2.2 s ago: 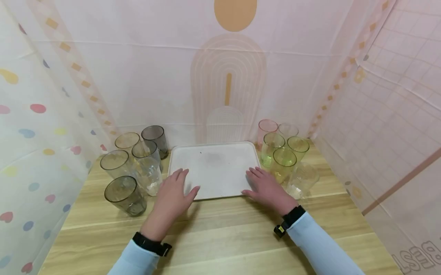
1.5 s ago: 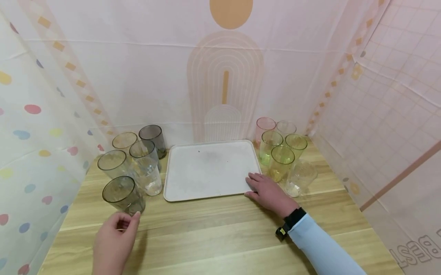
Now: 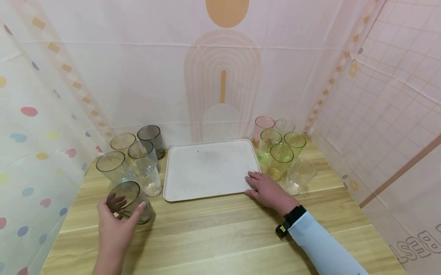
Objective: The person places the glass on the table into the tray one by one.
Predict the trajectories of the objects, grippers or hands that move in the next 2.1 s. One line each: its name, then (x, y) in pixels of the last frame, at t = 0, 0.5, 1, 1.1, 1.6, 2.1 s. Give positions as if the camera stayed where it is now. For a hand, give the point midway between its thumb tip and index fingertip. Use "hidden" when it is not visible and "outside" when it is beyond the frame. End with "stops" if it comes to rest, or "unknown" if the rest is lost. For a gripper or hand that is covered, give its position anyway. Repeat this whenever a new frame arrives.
smoky gray glass: (131, 202) (161, 197) (177, 173) (178, 168) (177, 152) (174, 141)
left hand: (121, 196) (151, 190) (168, 168) (169, 163) (167, 146) (164, 135)

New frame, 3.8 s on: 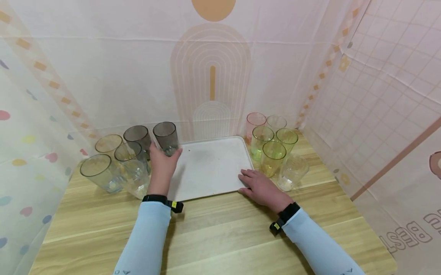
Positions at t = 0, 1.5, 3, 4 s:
clear glass: (135, 178) (135, 178) (136, 179) (154, 166)
left hand: (156, 144) (117, 184) (126, 177) (148, 164)

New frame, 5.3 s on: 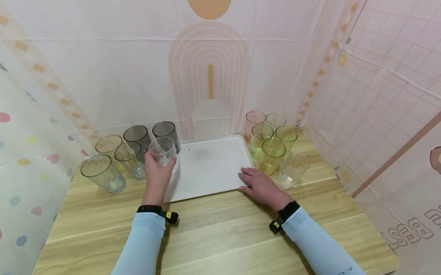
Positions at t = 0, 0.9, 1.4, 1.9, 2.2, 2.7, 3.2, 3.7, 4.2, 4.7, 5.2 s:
pale blue glass: (103, 173) (103, 173) (103, 173) (103, 173) (103, 173) (104, 176) (117, 180) (142, 178) (163, 177) stops
left hand: (157, 153) (152, 161) (108, 180) (88, 174) (93, 168) (96, 170) (110, 175) (134, 173) (154, 172) stops

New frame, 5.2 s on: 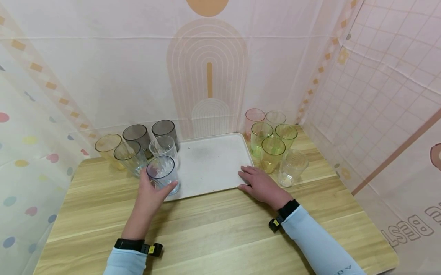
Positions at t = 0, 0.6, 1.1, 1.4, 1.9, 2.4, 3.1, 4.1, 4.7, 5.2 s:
clear glass: (293, 169) (293, 169) (293, 169) (293, 169) (293, 169) (294, 169) (290, 174) (223, 161) (200, 144) (192, 136)
left hand: (155, 172) (159, 182) (159, 183) unknown

